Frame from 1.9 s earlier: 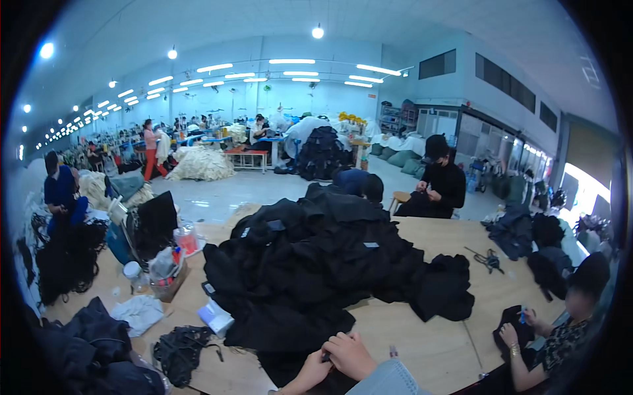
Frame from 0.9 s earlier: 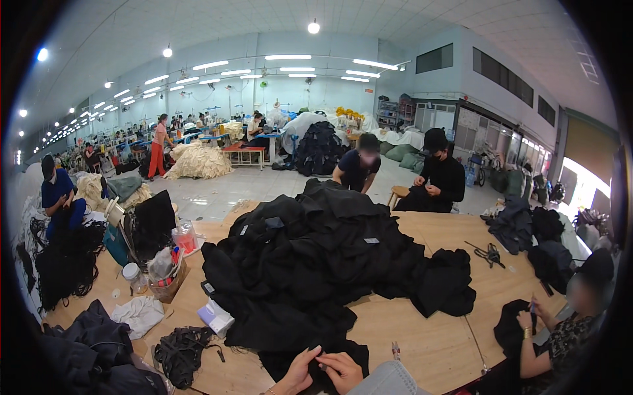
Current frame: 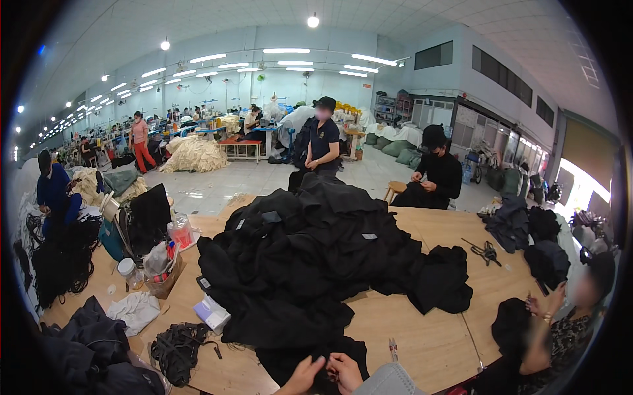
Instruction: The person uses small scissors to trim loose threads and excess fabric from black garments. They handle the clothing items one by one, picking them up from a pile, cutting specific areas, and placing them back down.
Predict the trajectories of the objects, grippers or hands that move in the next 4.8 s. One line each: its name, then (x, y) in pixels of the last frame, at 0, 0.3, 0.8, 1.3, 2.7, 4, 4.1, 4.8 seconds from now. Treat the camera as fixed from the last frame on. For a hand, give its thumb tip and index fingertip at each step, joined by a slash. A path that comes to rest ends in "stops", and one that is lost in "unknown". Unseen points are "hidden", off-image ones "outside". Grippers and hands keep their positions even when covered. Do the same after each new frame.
black shorts with grey drawstring: (312, 359) (311, 360) (316, 360) (322, 359) (321, 363) (324, 360) (323, 361) (322, 366)
left hand: (319, 355)/(324, 361) (331, 366)/(332, 362) (332, 367)/(336, 370) (313, 360)/(317, 368) (303, 364)/(314, 368) (318, 381)/(319, 377) (310, 366)/(314, 364) (268, 353)/(277, 355)
right hand: (331, 357)/(326, 364) (334, 357)/(327, 358) (333, 361)/(326, 368) (322, 387)/(331, 385) (347, 357)/(340, 353) (330, 364)/(333, 361) (328, 364)/(332, 362) (346, 375)/(349, 378)

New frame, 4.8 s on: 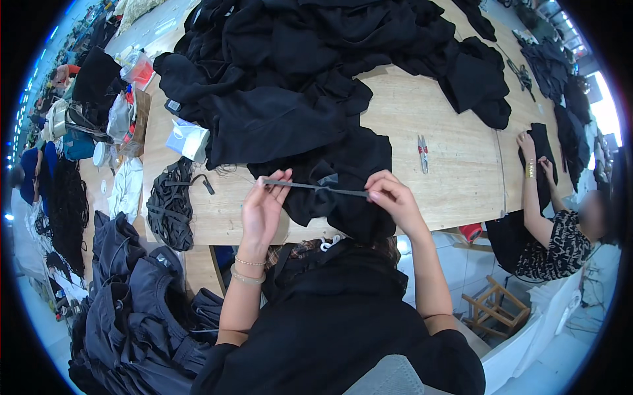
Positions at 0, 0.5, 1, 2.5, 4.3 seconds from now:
black shorts with grey drawstring: (336, 180) (335, 182) (343, 183) (336, 179) (357, 178)
left hand: (262, 170)/(273, 172) (252, 185)/(257, 196) (327, 167)/(335, 178) (313, 193)/(315, 184) (322, 195)/(321, 191)
right hand: (369, 194)/(372, 198) (407, 175)/(408, 186) (354, 161)/(344, 157) (324, 186)/(321, 184) (334, 195)/(334, 187)

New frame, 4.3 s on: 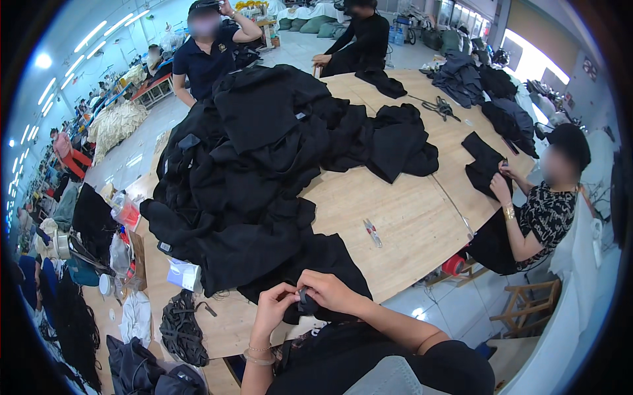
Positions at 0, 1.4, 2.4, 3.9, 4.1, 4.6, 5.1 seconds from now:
black shorts with grey drawstring: (316, 275) (307, 284) (435, 199) (457, 185) (457, 185) (457, 185) (460, 180)
black shorts: (247, 255) (247, 255) (247, 255) (247, 255) (243, 251) (240, 250) (191, 323)
left hand: (299, 296)/(298, 293) (249, 278)/(258, 279) (275, 286)/(279, 287) (269, 286)/(269, 284) (266, 258)/(253, 241) (204, 242)/(204, 228) (170, 279)/(159, 266)
right hand: (306, 292)/(303, 287) (315, 301)/(301, 274) (429, 204)/(449, 187) (389, 220)/(399, 210) (363, 236)/(373, 222) (371, 231)/(380, 217) (445, 197)/(457, 187)

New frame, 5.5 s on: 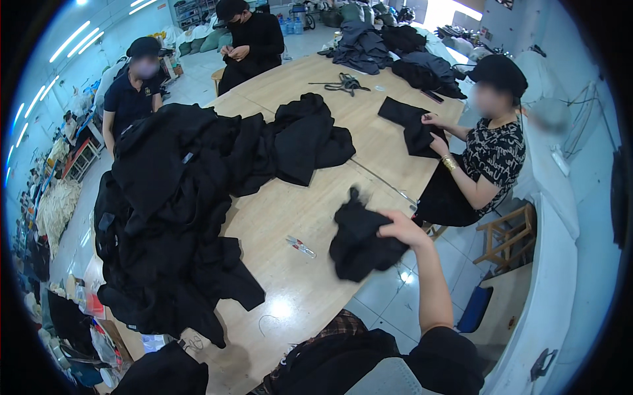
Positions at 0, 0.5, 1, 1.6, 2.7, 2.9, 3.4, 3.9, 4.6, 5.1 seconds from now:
black shorts with grey drawstring: (364, 241) (391, 97) (393, 64) hidden hidden hidden hidden hidden hidden hidden
black shorts: (163, 373) (168, 376) (173, 380) (243, 332) (226, 332) (198, 346) (190, 340) (187, 354) (219, 345) (205, 355)
red-handled thread snips: (301, 247) (301, 247) (301, 247) (301, 247) (307, 233) (250, 234) (234, 191) (186, 198) (204, 239) (244, 279)
left hand: (158, 344)/(146, 335) (166, 338)/(154, 329) (171, 344)/(158, 335) (199, 327)/(192, 320) (206, 292)/(204, 300) (181, 289)/(177, 300) (139, 327)/(140, 324) (176, 297)/(169, 303) (220, 316)/(226, 302) (211, 318)/(212, 308)
right hand: (381, 233)/(371, 219) (412, 98)/(422, 83) (354, 132)/(359, 107) (312, 243)/(310, 231) (300, 236)/(304, 235) (232, 245)/(230, 245) (232, 220)/(237, 217) (183, 229)/(180, 237) (205, 267)/(210, 261) (241, 288)/(238, 273)

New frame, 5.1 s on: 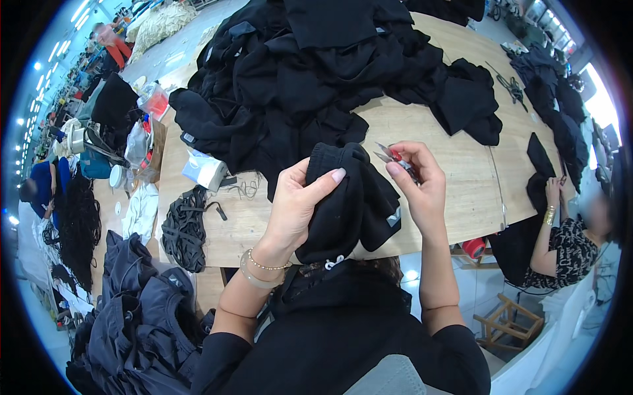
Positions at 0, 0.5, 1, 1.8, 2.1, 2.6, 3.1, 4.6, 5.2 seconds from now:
black shorts: (346, 202) (345, 205) (346, 204) (356, 108) (336, 141) (363, 190) (337, 192) (345, 188) (346, 189)
red-handled thread snips: (396, 159) (383, 171) (381, 171) (344, 157) (421, 145) (366, 134) (371, 178) (356, 199) (358, 199)
left hand: (339, 170)/(345, 162) (343, 175)/(349, 163) (345, 175)/(351, 164) (386, 66)/(328, 80) (305, 123)/(283, 107) (364, 186)/(364, 182) (324, 190)/(330, 184) (317, 194)/(333, 183) (317, 192)/(335, 183)
right hand: (386, 165)/(391, 150) (375, 174)/(385, 164) (375, 173)/(387, 162) (340, 160)/(330, 138) (389, 150)/(389, 143) (341, 136)/(342, 134) (362, 186)/(371, 173) (349, 204)/(356, 190) (350, 204)/(359, 191)

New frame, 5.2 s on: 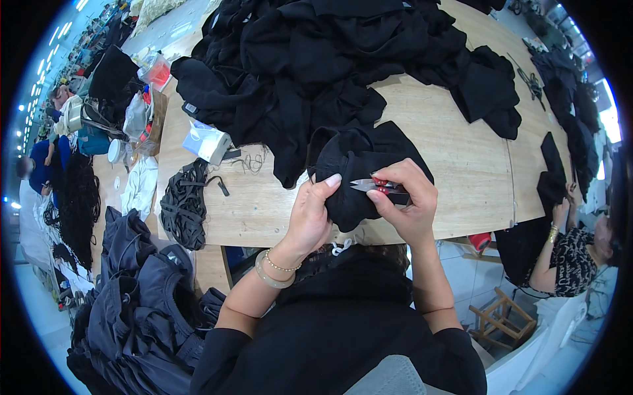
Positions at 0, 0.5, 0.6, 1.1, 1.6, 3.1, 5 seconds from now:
red-handled thread snips: (377, 186) (401, 167) (384, 173) (439, 130) (400, 154) (386, 175) (362, 183)
left hand: (332, 175)/(352, 165) (362, 198)/(364, 180) (362, 201)/(362, 185) (356, 207)/(353, 187) (350, 202)/(349, 189) (350, 188)/(353, 179) (340, 182)/(334, 151)
right hand: (368, 190)/(379, 177) (373, 181)/(380, 156) (354, 187)/(361, 164) (417, 129)/(414, 133) (381, 144)/(389, 148) (381, 174)/(379, 163) (363, 183)/(351, 156)

